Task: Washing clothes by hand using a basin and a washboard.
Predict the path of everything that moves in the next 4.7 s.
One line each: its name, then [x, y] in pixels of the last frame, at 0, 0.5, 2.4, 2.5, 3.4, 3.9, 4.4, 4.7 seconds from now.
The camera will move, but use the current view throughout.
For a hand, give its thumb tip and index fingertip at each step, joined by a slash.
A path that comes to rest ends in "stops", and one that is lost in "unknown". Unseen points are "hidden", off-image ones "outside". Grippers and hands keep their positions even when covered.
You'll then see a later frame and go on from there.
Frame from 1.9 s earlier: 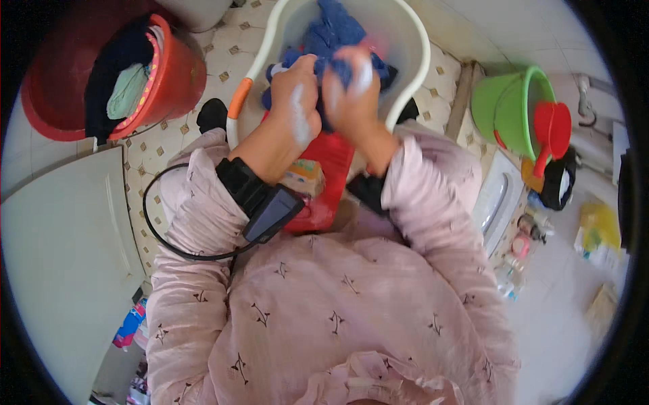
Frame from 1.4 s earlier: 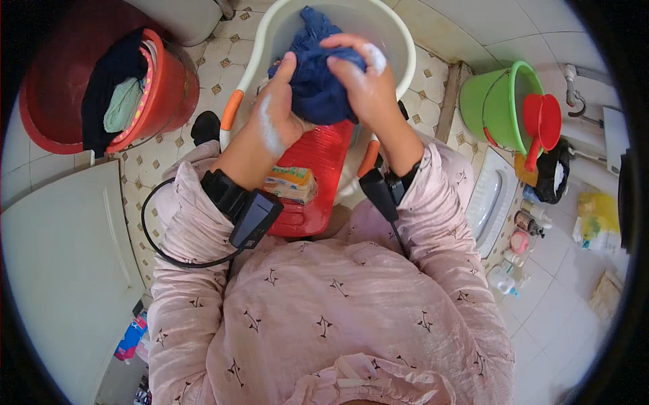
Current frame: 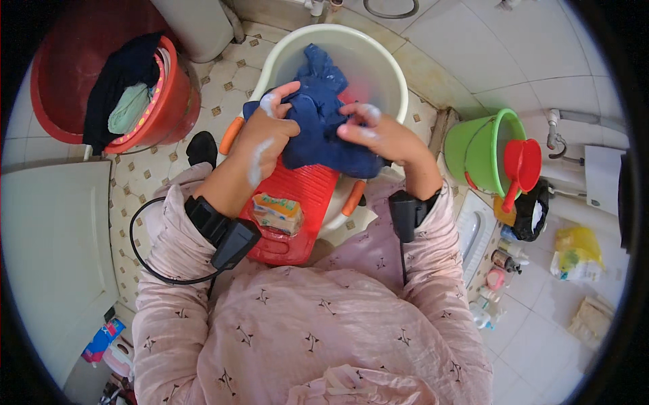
blue trousers: [318, 122] [318, 118] [307, 118] [308, 117] [297, 119] [296, 106] [299, 126] [306, 125]
left hand: [299, 132]/[300, 86] [296, 121]/[300, 71] [261, 80]/[287, 59] [262, 82]/[289, 61] [260, 56]/[292, 62] [208, 56]/[231, 43] [272, 67]/[296, 66] [292, 79]/[307, 78]
right hand: [340, 134]/[346, 116] [337, 90]/[336, 90] [354, 76]/[358, 73] [342, 81]/[347, 73] [311, 121]/[316, 97] [365, 112]/[361, 97] [295, 93]/[305, 84] [310, 89]/[318, 85]

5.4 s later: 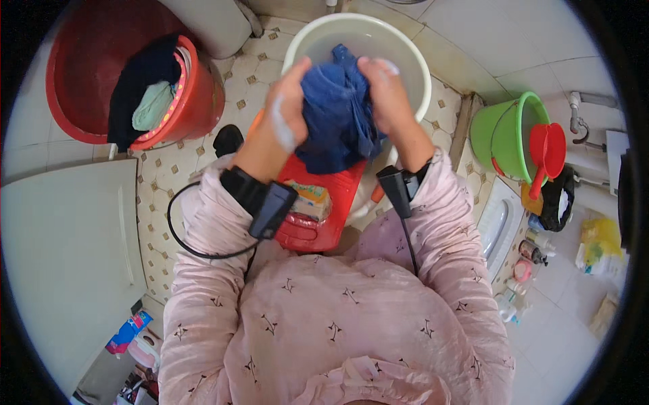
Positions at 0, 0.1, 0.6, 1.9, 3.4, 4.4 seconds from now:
blue trousers: [333, 113] [330, 105] [327, 130] [433, 98] [359, 73] [348, 40]
left hand: [310, 64]/[328, 69] [288, 51]/[310, 55] [319, 57]/[329, 53] [321, 150]/[319, 120] [320, 83]/[344, 69] [306, 5]/outside
right hand: [360, 65]/[357, 76] [374, 56]/[366, 65] [327, 113]/[332, 96] [583, 97]/[576, 80] [495, 106]/[486, 100] [493, 93]/[483, 89]

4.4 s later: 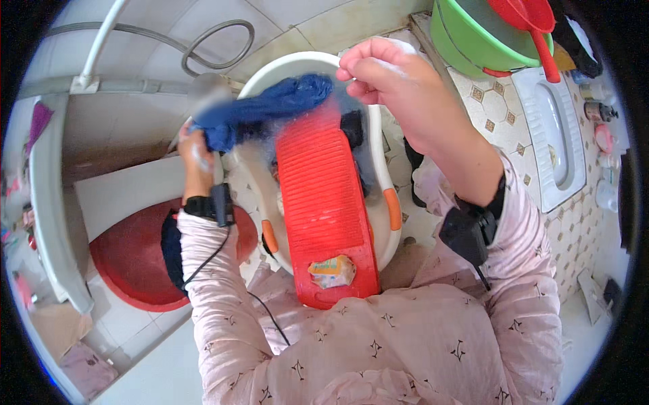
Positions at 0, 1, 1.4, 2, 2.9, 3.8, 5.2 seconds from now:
blue trousers: [262, 109] [293, 92] [297, 91] [295, 92] [298, 90] [216, 97] [294, 106]
left hand: [205, 129]/[199, 116] [306, 118]/[318, 96] [328, 121]/[323, 100] [315, 120]/[313, 121] [309, 113]/[307, 104] [142, 90]/[134, 72] [270, 128]/[269, 126]
right hand: [353, 65]/[345, 71] [364, 68]/[359, 71] [381, 47]/[372, 54] [397, 34]/[382, 40] [420, 31]/[402, 40] [353, 41]/[341, 45] [340, 48]/[334, 59]

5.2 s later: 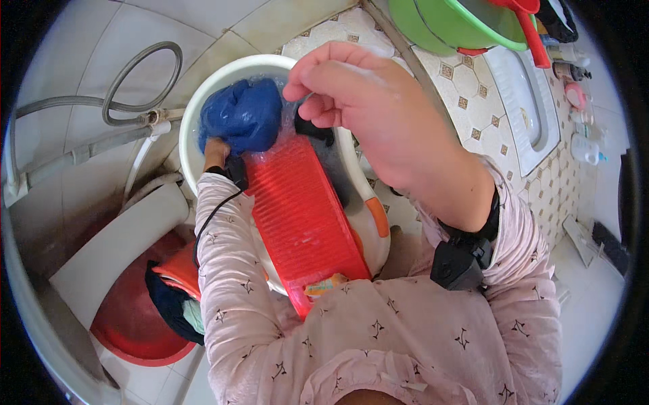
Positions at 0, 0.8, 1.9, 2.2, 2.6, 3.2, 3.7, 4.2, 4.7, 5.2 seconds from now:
blue trousers: [243, 113] [155, 179] [213, 265] [188, 250] [216, 209] [223, 276] [248, 242] [257, 265] [244, 280] [244, 304]
left hand: [223, 144]/[221, 141] [81, 227]/[48, 204] [190, 399]/[154, 400] [152, 336]/[127, 332] [266, 234]/[237, 222] [163, 253]/[175, 225] [207, 220]/[202, 213] [211, 274]/[191, 256] [189, 303]/[207, 239] [181, 292]/[169, 258]
right hand: [310, 75]/[299, 90] [225, 116]/[224, 135] [250, 166]/[219, 176] [228, 193]/[208, 201] [232, 202]/[197, 221] [243, 286]/[243, 260] [278, 243]/[267, 223] [255, 293]/[241, 235] [255, 326]/[256, 327] [243, 318]/[240, 327]

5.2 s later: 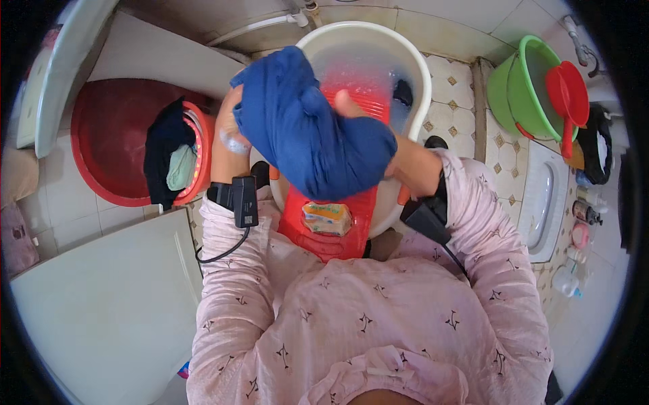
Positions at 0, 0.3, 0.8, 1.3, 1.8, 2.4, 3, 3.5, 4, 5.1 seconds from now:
blue trousers: [308, 127] [314, 119] [320, 118] [282, 145] [292, 137] [315, 130] [302, 155] [293, 113] [305, 104] [347, 139]
left hand: [257, 85]/[265, 66] [280, 83]/[282, 77] [303, 95]/[286, 90] [245, 108]/[281, 77] [251, 76]/[258, 73] [305, 88]/[298, 89] [226, 127]/[284, 80] [220, 89]/[234, 70] [266, 69]/[281, 59] [338, 118]/[348, 123]
right hand: [346, 98]/[301, 127] [312, 147]/[303, 122] [316, 149]/[321, 104] [325, 113]/[298, 134] [374, 107]/[330, 123] [317, 149]/[324, 125] [346, 122]/[314, 135] [371, 71]/[330, 91] [376, 56]/[357, 65] [353, 102]/[363, 95]

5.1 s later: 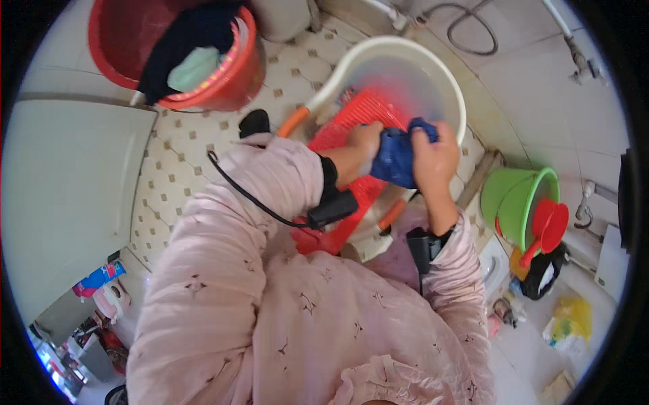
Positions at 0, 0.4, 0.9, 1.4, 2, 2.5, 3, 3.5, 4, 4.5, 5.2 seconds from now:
blue trousers: [398, 154] [378, 69] [185, 40] [196, 34] [205, 36] [206, 39] [193, 41] stops
red plastic washboard: [357, 177] [357, 177] [357, 177] [357, 177] [357, 177] [357, 177] [349, 172] [384, 188] [402, 189] [400, 168] [411, 183]
soap bar in colorful wrapper: [320, 207] [320, 207] [320, 207] [320, 207] [320, 207] [320, 207] [320, 207] [379, 190] [416, 235] [397, 255] [394, 254]
purple patterned cloth: [345, 98] [345, 98] [345, 98] [345, 98] [345, 98] [345, 98] [345, 98] [345, 98] [345, 98] [361, 87] [403, 61]
left hand: [377, 123]/[381, 133] [341, 30]/[337, 26] [180, 58]/[170, 46] [199, 70]/[193, 41] [202, 75]/[197, 49] [209, 74]/[207, 52] [292, 162]/[287, 148] [310, 165]/[319, 173] [329, 130]/[324, 121] [352, 111]/[359, 99] outside
right hand: [420, 129]/[428, 128] [450, 99]/[418, 93] [394, 112]/[388, 111] [388, 123]/[383, 123] [408, 126]/[404, 122] [397, 137]/[396, 135] [356, 218]/[366, 204] [415, 200]/[405, 187] [443, 221]/[439, 212] [438, 223]/[426, 218] [432, 228]/[420, 220]

